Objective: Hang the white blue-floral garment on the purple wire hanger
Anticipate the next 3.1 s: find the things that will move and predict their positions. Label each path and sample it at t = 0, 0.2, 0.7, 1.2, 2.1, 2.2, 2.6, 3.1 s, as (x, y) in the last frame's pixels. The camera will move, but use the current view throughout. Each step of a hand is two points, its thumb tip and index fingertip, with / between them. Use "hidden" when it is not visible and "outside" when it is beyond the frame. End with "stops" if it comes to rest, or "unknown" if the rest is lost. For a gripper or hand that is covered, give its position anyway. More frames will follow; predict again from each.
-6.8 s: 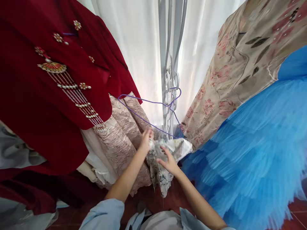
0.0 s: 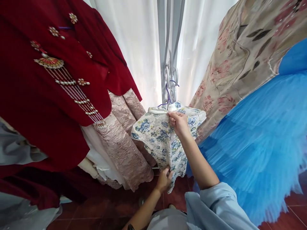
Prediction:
white blue-floral garment: (166, 137) (166, 136) (169, 141) (171, 135) (167, 172) (167, 175) (187, 187) (184, 173)
left hand: (172, 171)/(173, 167) (171, 169)/(170, 170) (175, 111)/(175, 114) (172, 107)/(171, 110) (175, 151)/(176, 155) (174, 153)/(177, 158) (171, 195)/(174, 189) (143, 140)/(143, 143)
right hand: (168, 110)/(172, 117) (171, 109)/(173, 116) (171, 113)/(173, 119) (169, 148)/(170, 153) (162, 170)/(161, 169) (165, 172)/(165, 171) (212, 171)/(199, 160) (224, 166)/(212, 152)

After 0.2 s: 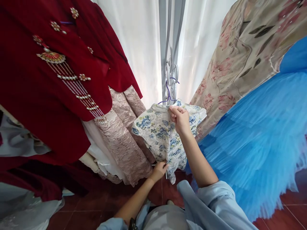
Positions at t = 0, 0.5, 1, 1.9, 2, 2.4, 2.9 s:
white blue-floral garment: (166, 134) (168, 138) (170, 133) (166, 169) (165, 171) (184, 183) (182, 170)
left hand: (169, 166)/(169, 168) (174, 108)/(174, 112) (171, 105)/(170, 107) (173, 148)/(175, 152) (173, 150)/(175, 155) (169, 190)/(171, 185) (142, 137)/(142, 140)
right hand: (170, 107)/(172, 114) (170, 111)/(172, 117) (168, 146)/(169, 150) (160, 167)/(160, 166) (163, 169)/(163, 168) (209, 168)/(196, 157) (221, 164)/(210, 150)

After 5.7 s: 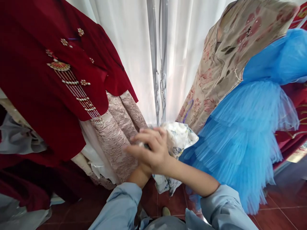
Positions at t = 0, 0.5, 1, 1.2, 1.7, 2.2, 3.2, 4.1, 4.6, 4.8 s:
white blue-floral garment: (174, 147) (159, 137) (155, 135) (155, 138) (158, 142) (158, 140) (158, 136) (158, 135) (159, 132) (153, 134)
right hand: (135, 147)/(121, 146) (123, 123)/(115, 122) (156, 159)/(155, 161) (158, 162)/(160, 162) (158, 164)/(160, 168) (161, 161)/(163, 165) (158, 114)/(158, 119) (163, 114)/(164, 118) (161, 150)/(162, 155) (161, 145)/(161, 147)

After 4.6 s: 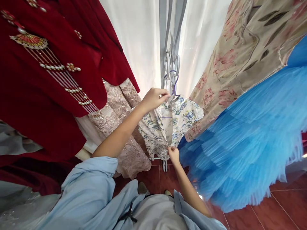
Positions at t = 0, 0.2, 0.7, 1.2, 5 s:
white blue-floral garment: (167, 128) (160, 130) (164, 158) (186, 170) (163, 127)
left hand: (169, 95)/(169, 98) (140, 85)/(141, 86) (163, 123)/(162, 125) (176, 161)/(174, 162) unknown
right hand: (168, 145)/(168, 150) (168, 141)/(167, 142) (154, 147)/(155, 142) (201, 145)/(196, 143) (122, 150)/(117, 141)

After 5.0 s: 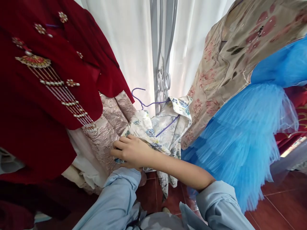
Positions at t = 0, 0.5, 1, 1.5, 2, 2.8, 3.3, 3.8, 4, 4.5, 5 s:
white blue-floral garment: (158, 135) (171, 128) (157, 143) (158, 145) (158, 140) (160, 138) (159, 135) (163, 142) (165, 141) (165, 135) (152, 140)
right hand: (118, 161)/(113, 152) (137, 145)/(135, 137) (172, 153)/(175, 148) (169, 163)/(169, 168) (165, 167)/(165, 169) (160, 164)/(162, 171) (164, 109)/(163, 115) (166, 116)/(166, 121) (165, 118)/(166, 122) (164, 152)/(166, 156) (151, 152)/(152, 144)

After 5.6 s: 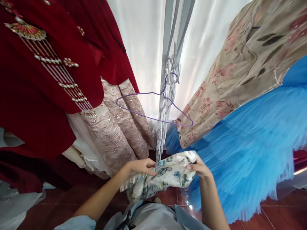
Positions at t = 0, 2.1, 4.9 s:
white blue-floral garment: (163, 174) (167, 131) (163, 141)
left hand: (156, 173)/(157, 173) (139, 113)/(144, 114) unknown
right hand: (185, 166)/(180, 158) (203, 116)/(190, 118) (164, 151)/(162, 145)

